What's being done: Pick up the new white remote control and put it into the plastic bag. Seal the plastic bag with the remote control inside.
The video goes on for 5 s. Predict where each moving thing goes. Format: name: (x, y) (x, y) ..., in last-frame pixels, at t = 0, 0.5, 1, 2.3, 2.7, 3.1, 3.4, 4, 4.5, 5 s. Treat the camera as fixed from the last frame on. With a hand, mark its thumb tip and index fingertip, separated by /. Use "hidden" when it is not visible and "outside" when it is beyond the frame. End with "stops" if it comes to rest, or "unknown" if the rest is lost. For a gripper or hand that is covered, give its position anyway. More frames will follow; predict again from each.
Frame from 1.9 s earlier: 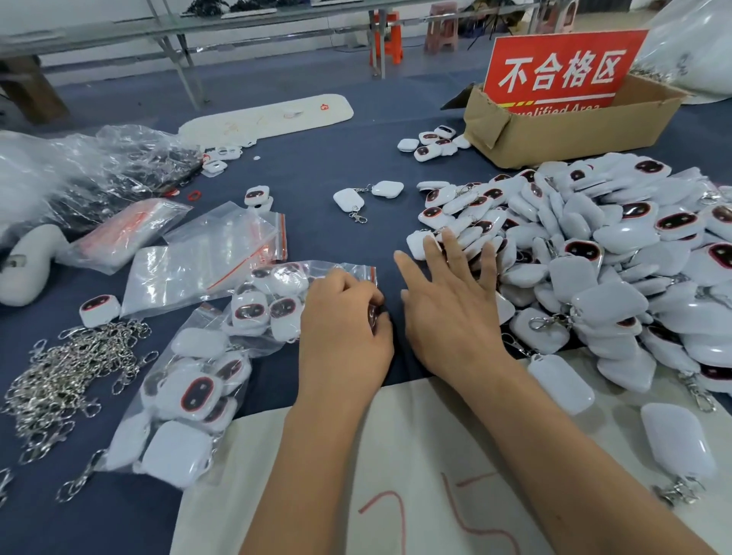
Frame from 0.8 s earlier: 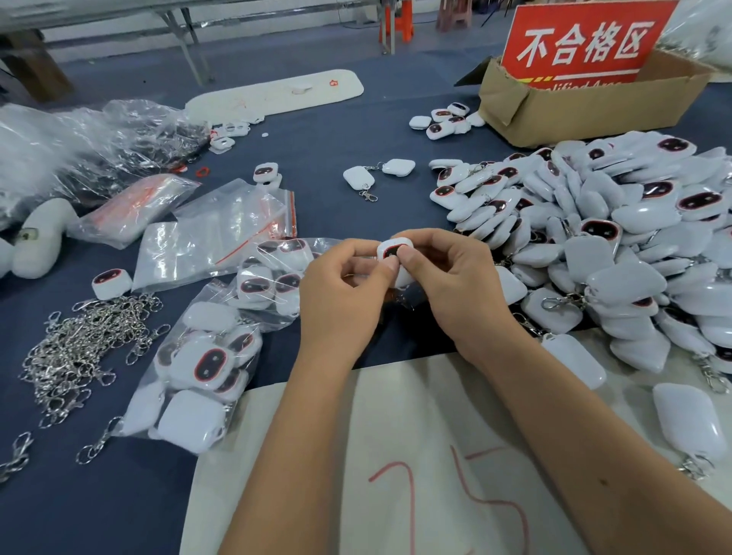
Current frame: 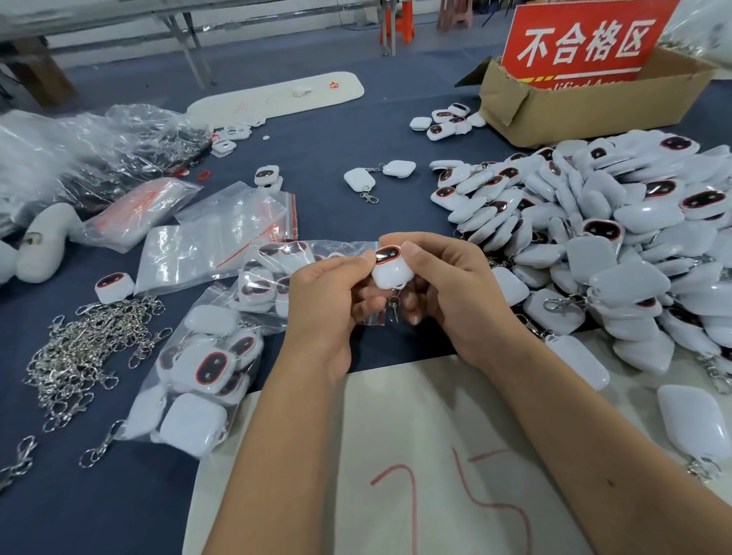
white remote keychain: (391, 267) (387, 264) (386, 259) (384, 255) (389, 255) (409, 243) (469, 160) hidden hidden hidden
left hand: (370, 258)/(380, 265) (367, 251)/(381, 257) (365, 246)/(379, 243) (380, 268)/(385, 241) (384, 264)/(390, 242) (393, 262)/(395, 244) (444, 179)/(446, 161) (513, 100)/(545, 85) (417, 224)/(428, 228) (390, 243)/(405, 267)
right hand: (404, 247)/(381, 251) (401, 245)/(378, 244) (403, 250)/(387, 230) (400, 255)/(389, 233) (407, 251)/(394, 233) (414, 245)/(414, 221) (459, 177)/(472, 164) (535, 85)/(532, 72) (452, 207)/(446, 199) (409, 258)/(412, 252)

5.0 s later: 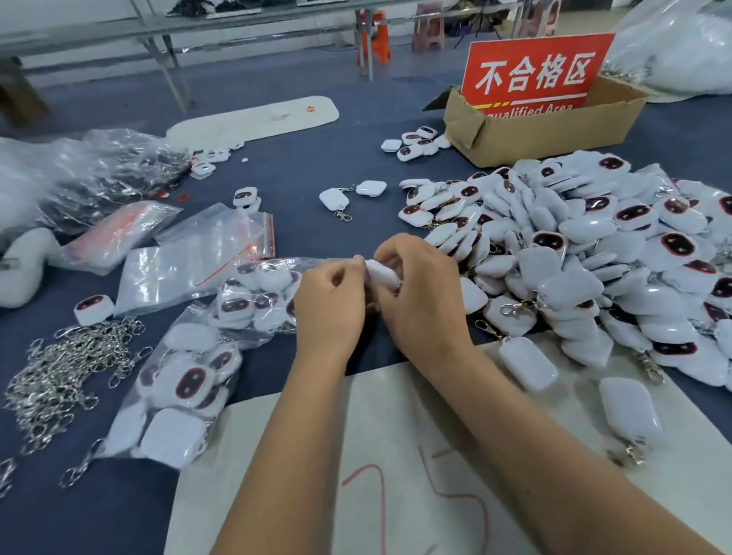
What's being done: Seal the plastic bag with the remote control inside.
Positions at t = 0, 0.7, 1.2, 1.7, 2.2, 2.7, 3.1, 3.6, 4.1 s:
white remote keychain: (382, 274) (353, 284) (364, 284) (364, 277) (362, 275) (365, 278) (371, 283) stops
left hand: (360, 260)/(374, 281) (348, 271)/(334, 268) (350, 281)/(351, 271) (365, 287)/(353, 256) (365, 286)/(352, 254) (367, 289)/(358, 256) (366, 283)/(369, 269) (368, 285)/(371, 272) (365, 283)/(371, 274)
right hand: (377, 273)/(380, 267) (372, 281)/(368, 256) (380, 272)/(369, 267) (378, 270)/(369, 263) (374, 269)/(367, 260) (378, 270)/(369, 267) (380, 273)/(370, 272) (382, 273)/(371, 274) (392, 266)/(370, 275)

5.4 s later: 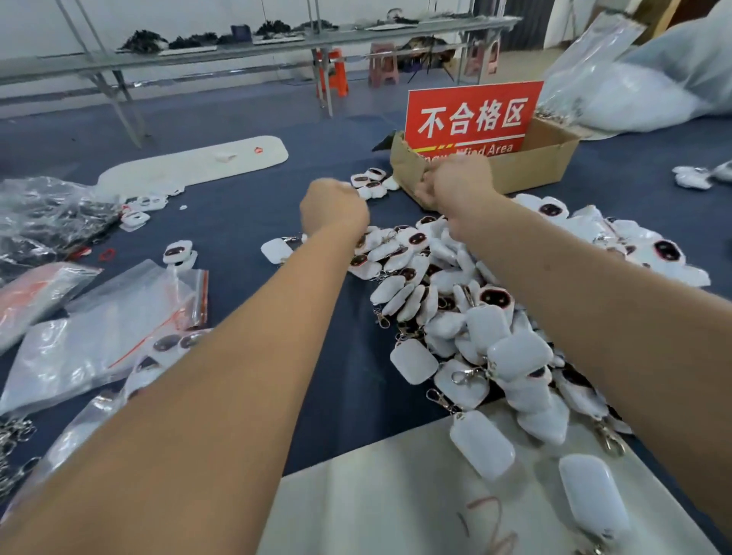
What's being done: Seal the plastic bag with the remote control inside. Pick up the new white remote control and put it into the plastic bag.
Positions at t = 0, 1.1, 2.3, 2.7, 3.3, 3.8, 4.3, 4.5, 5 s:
white remote keychain: hidden (299, 354) (286, 356) (280, 358) (277, 356) (282, 350) (279, 349) (280, 349) (285, 350)
left hand: (342, 204)/(354, 197) (287, 351)/(287, 336) (275, 345)/(281, 331) (276, 347)/(275, 335) (275, 343)/(273, 331) (289, 356)/(280, 328) (290, 355)/(282, 324) (286, 356)/(279, 323) (286, 349)/(285, 328)
right hand: (432, 184)/(422, 178) (292, 357)/(302, 325) (304, 323)/(296, 327) (300, 326)/(290, 328) (301, 340)/(286, 334) (306, 339)/(295, 332) (301, 338)/(293, 334) (298, 339)/(293, 335) (305, 339)/(294, 335)

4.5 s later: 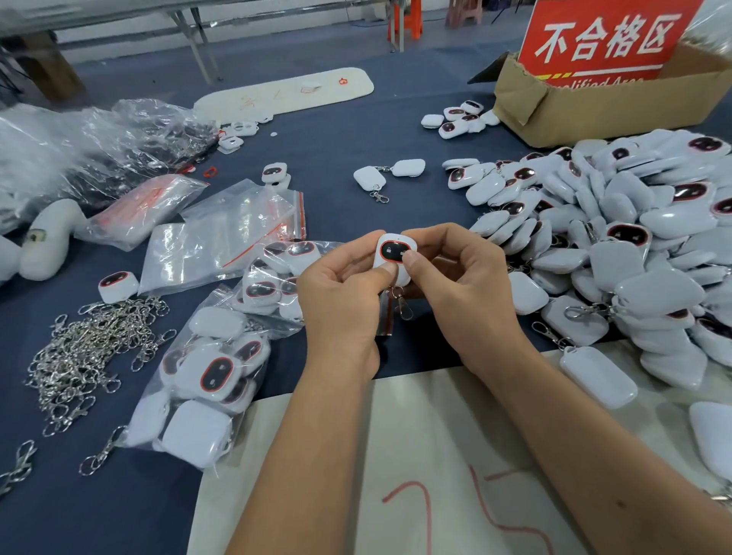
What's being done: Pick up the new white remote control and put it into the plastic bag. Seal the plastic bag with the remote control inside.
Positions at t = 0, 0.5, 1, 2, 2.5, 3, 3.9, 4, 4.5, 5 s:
white remote keychain: (395, 256) (401, 257) (400, 261) (413, 243) hidden hidden hidden hidden hidden hidden
white remote keychain: (488, 223) (488, 223) (488, 223) (488, 223) hidden hidden (408, 277) (410, 277) (404, 276) (412, 273)
left hand: (391, 270)/(385, 238) (393, 262)/(393, 242) (392, 268)/(391, 244) (400, 244)/(397, 241) unknown
right hand: (408, 252)/(403, 248) (413, 255)/(403, 248) (412, 257)/(404, 251) (423, 236)/(421, 232) unknown

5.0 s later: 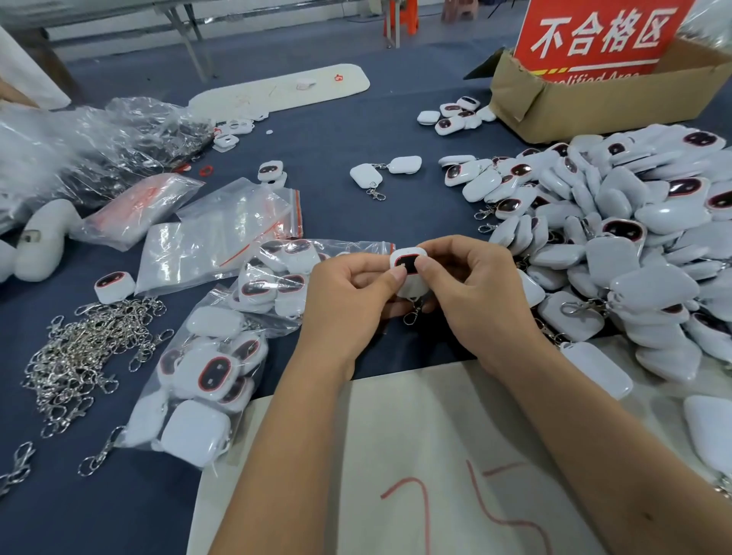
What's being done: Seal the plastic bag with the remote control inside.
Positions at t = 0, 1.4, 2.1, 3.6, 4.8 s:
white remote keychain: (409, 270) (444, 239) (431, 246) (409, 257) hidden
clear zip bag of remotes: (286, 277) (286, 277) (289, 277) (297, 272) (381, 249)
left hand: (399, 272)/(408, 263) (434, 263)/(430, 277) (371, 272)/(369, 286) (366, 266)/(374, 290) (362, 218)/(364, 250)
right hand: (420, 259)/(411, 258) (441, 243)/(447, 231) (435, 241)/(449, 227) (416, 266)/(412, 245) (444, 251)/(431, 220)

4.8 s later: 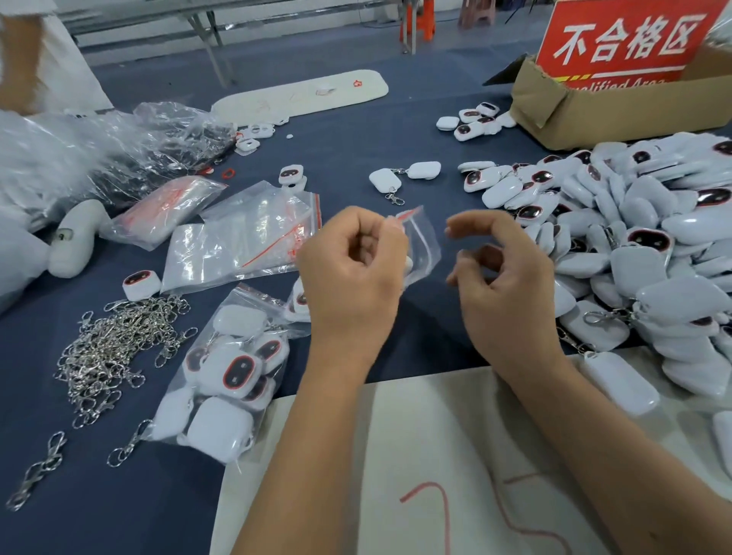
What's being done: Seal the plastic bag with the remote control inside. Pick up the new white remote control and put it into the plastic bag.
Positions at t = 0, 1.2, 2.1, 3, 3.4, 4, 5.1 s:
clear zip bag of remotes: (406, 254) (434, 342) (432, 353) (434, 364) (432, 359) (430, 353) (432, 344)
left hand: (386, 223)/(388, 254) (381, 257)/(387, 275) (417, 271)/(413, 278) (425, 273)/(411, 284) (418, 283)/(406, 291) (413, 281)/(406, 281) (404, 276)/(401, 278)
right hand: (465, 257)/(453, 226) (450, 247)/(451, 266) (442, 260)/(438, 264) (429, 265)/(429, 276) (432, 262)/(431, 272) (431, 265)/(433, 271) (439, 260)/(439, 269)

